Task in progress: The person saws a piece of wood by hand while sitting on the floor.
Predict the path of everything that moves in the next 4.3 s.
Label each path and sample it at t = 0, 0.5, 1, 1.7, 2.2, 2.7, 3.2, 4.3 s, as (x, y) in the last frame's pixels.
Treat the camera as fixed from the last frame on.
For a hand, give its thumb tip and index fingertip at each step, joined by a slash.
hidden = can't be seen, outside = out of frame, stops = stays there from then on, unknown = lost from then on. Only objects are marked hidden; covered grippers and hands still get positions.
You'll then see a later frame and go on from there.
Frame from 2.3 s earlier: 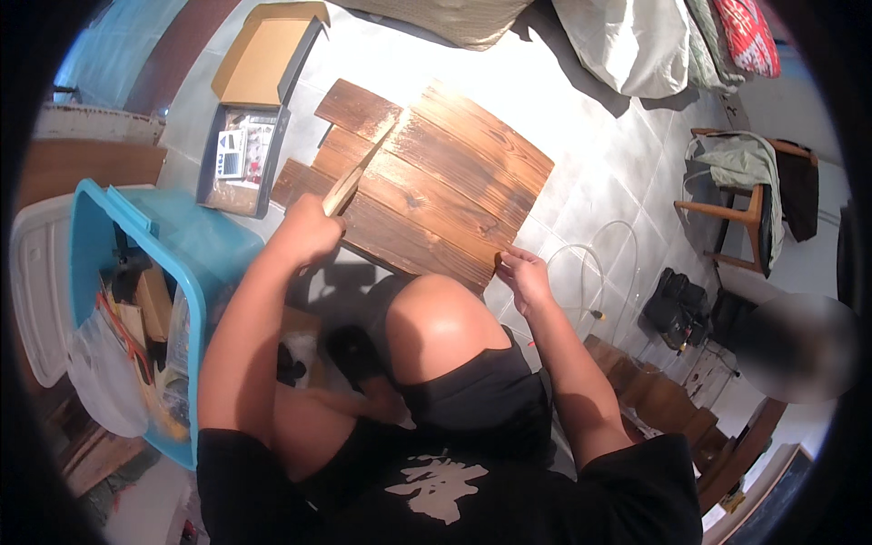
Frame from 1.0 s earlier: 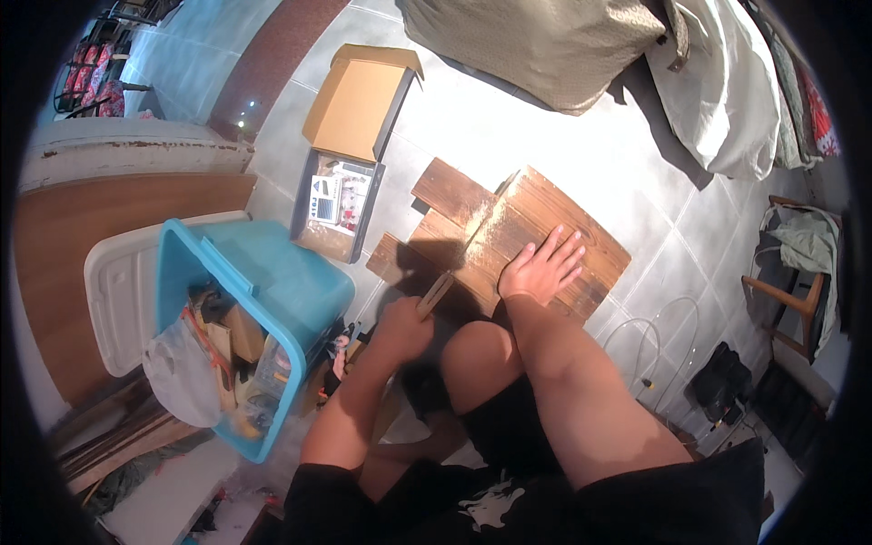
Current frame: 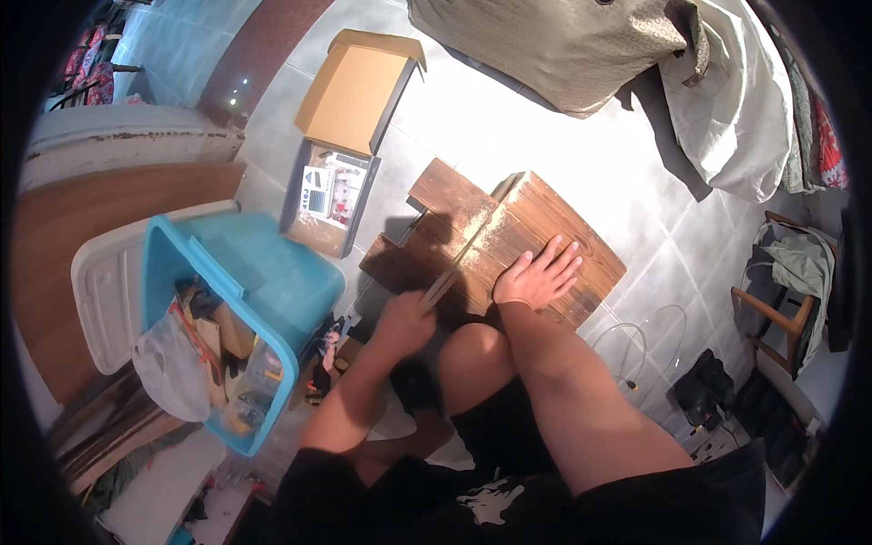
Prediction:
hand saw with wooden handle: (446, 281) (445, 279) (450, 275) (423, 315) (439, 302) (451, 286) (452, 285) (420, 323)
left hand: (429, 309)/(421, 310) (431, 309)/(424, 309) (435, 307)/(429, 307) (414, 337)/(410, 338) (420, 332)/(415, 331) (430, 327)/(428, 322) (437, 320)/(433, 317) (410, 350)/(411, 344)

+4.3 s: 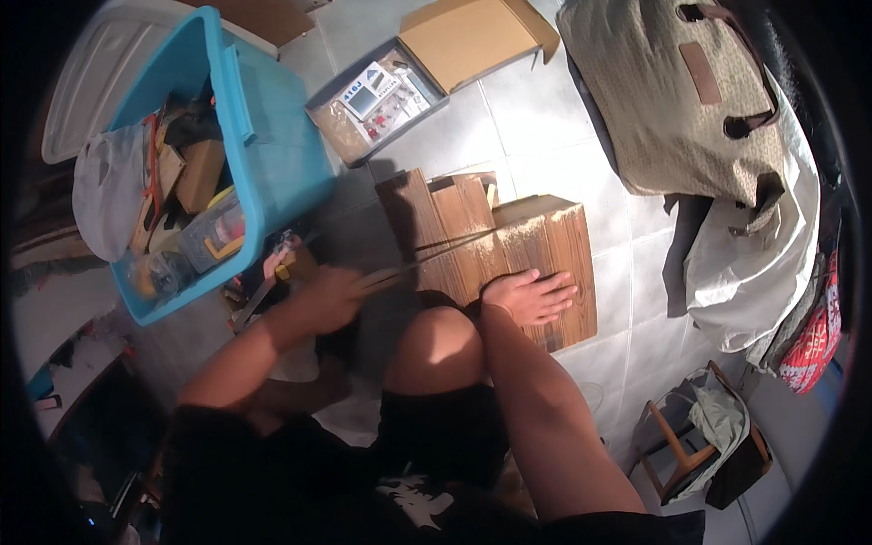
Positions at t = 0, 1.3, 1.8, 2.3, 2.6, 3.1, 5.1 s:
hand saw with wooden handle: (387, 277) (438, 259) (455, 240) (442, 231) (424, 213) (431, 232) (417, 251)
left hand: (364, 298)/(366, 292) (406, 281)/(404, 277) (421, 262)/(418, 256) (412, 256)/(404, 250) (405, 247)/(396, 235) (398, 266)/(390, 236) (384, 275)/(380, 269)
right hand: (539, 269)/(569, 274) (541, 269)/(571, 274) (538, 263)/(571, 269) (533, 262)/(567, 268) (512, 293)/(553, 286) (510, 277)/(552, 266) unknown

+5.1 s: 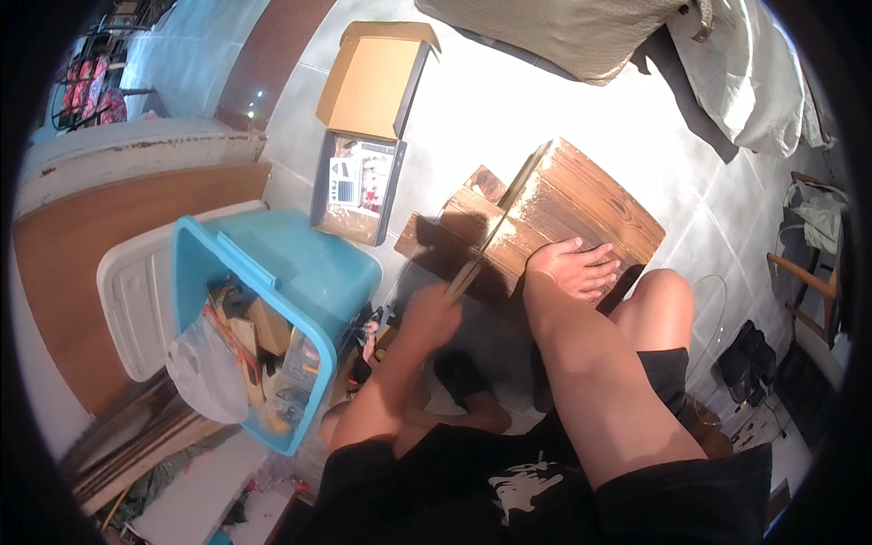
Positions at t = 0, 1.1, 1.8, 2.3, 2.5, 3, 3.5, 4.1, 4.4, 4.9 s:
hand saw with wooden handle: (469, 271) (472, 260) (438, 327) (441, 306) (453, 283) (431, 323) (447, 314) (483, 273) (470, 320) (475, 317)
left hand: (453, 307)/(449, 304) (455, 302)/(451, 303) (434, 344)/(430, 339) (436, 330)/(432, 329) (443, 315)/(438, 311) (435, 339)/(437, 335) (438, 337)/(438, 334) (465, 309)/(463, 307) (462, 344)/(462, 342) (464, 343)/(462, 338)

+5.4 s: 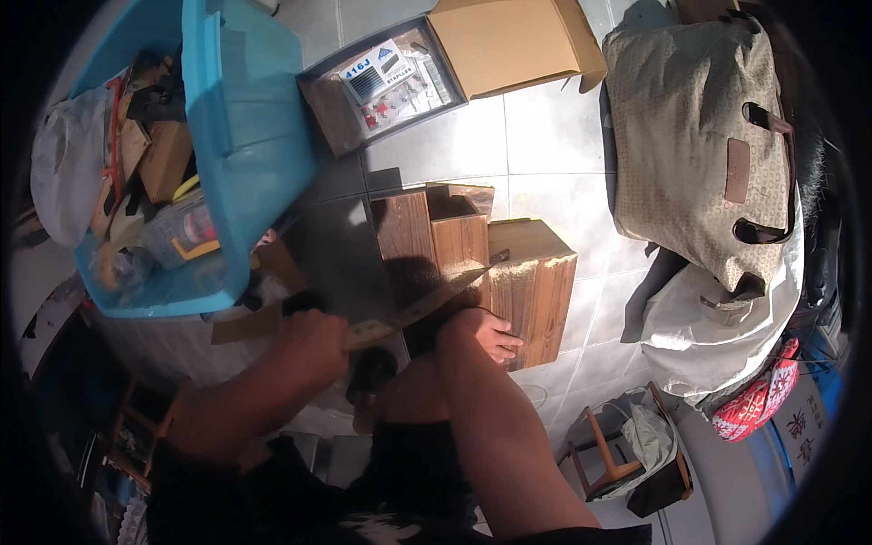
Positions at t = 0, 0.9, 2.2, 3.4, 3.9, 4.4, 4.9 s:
hand saw with wooden handle: (381, 327) (440, 288) (428, 292) (455, 282) (428, 282) (419, 285) (391, 298)
left hand: (341, 353)/(340, 341) (400, 311)/(396, 309) (383, 322)/(376, 316) (412, 304)/(409, 299) (396, 302)/(390, 295) (378, 308)/(374, 302) (355, 321)/(349, 317)

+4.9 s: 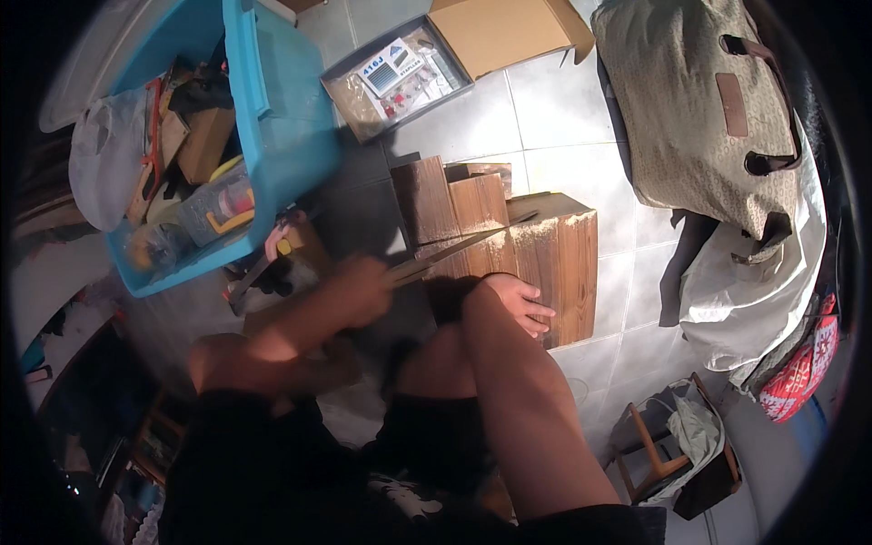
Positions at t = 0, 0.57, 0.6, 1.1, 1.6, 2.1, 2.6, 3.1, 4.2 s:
hand saw with wooden handle: (414, 268) (392, 268) (391, 267) (387, 264) (399, 262) (388, 254) (379, 253) (429, 238) (414, 247)
left hand: (379, 292)/(373, 291) (354, 290)/(349, 278) (355, 288)/(349, 273) (350, 282)/(348, 265) (356, 280)/(356, 262) (361, 282)/(352, 266) (360, 279)/(347, 268) (403, 253)/(395, 247) (394, 262)/(384, 257)

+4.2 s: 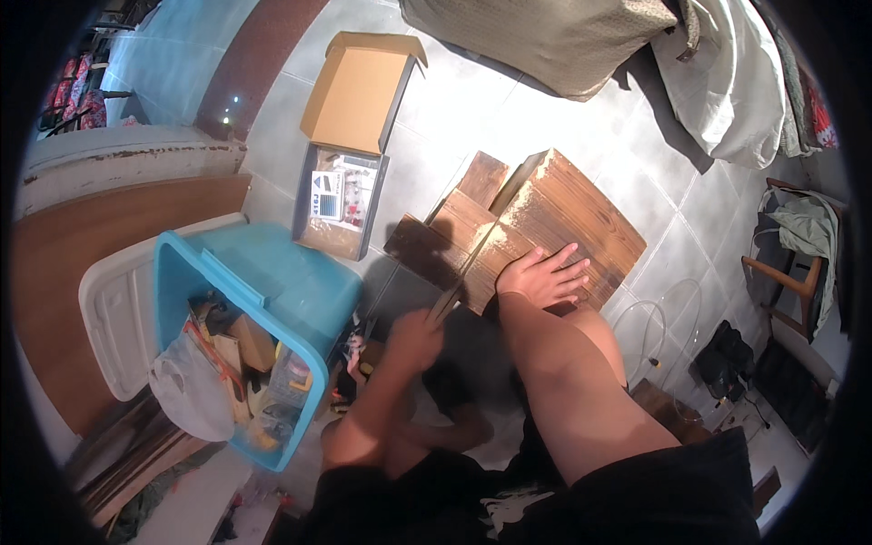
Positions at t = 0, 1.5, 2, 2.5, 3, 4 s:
hand saw with wooden handle: (447, 301) (450, 294) (461, 272) (440, 325) (438, 336) (457, 289)
left hand: (440, 323)/(433, 326) (437, 321)/(431, 318) (451, 303)/(447, 301) (437, 342)/(429, 345) (426, 359)/(420, 357) (448, 310)/(446, 311)

